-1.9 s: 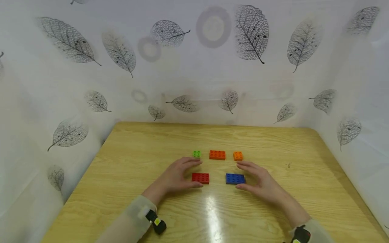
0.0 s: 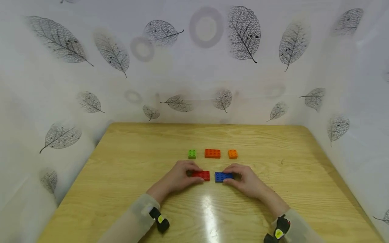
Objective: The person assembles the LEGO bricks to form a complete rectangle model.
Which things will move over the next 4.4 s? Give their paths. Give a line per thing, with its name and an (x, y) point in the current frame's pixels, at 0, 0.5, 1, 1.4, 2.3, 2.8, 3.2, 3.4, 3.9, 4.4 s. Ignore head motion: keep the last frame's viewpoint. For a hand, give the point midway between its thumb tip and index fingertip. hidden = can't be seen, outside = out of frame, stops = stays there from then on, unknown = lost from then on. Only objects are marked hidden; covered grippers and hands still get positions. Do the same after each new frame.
dark orange rectangular LEGO brick: (212, 153) (212, 153) (212, 153) (212, 153) (212, 154) (213, 154) (214, 161) (215, 165) (213, 172) (213, 174)
right hand: (222, 179) (221, 178) (219, 178) (219, 175) (212, 155) (213, 155) (215, 163) (215, 167) (213, 174) (212, 177)

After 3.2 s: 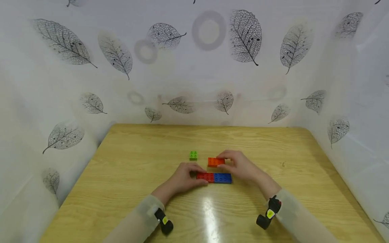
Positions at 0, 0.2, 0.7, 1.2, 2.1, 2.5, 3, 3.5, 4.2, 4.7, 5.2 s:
dark orange rectangular LEGO brick: (216, 162) (216, 166) (215, 174) stops
small orange square LEGO brick: (234, 155) (234, 155) (234, 155) (234, 155) (234, 155) (234, 155) (234, 155) (234, 155) (233, 155) (232, 161) (228, 170)
right hand: (216, 164) (216, 168) (215, 176) (214, 178) (213, 177) (217, 173) (231, 153) (232, 155) (231, 157) (229, 162) (226, 172)

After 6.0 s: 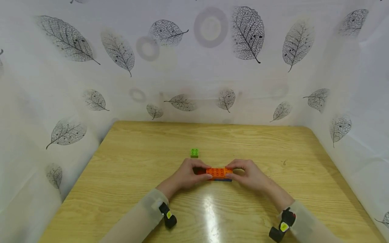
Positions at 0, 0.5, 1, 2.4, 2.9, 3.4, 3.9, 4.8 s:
red rectangular LEGO brick: (202, 171) (202, 172) (202, 172) (204, 176) (203, 176) (203, 176) (204, 177) (206, 178)
small green square LEGO brick: (194, 153) (194, 153) (194, 153) (194, 153) (194, 152) (196, 153) (200, 165) (202, 172)
left hand: (212, 173) (212, 173) (212, 173) (198, 151) (197, 154) (200, 155) (204, 166) (206, 173)

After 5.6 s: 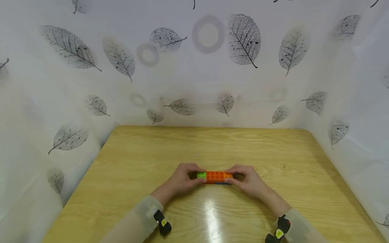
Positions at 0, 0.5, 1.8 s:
blue rectangular LEGO brick: (223, 184) (223, 183) (223, 174)
dark orange rectangular LEGO brick: (215, 176) (215, 175) (215, 168)

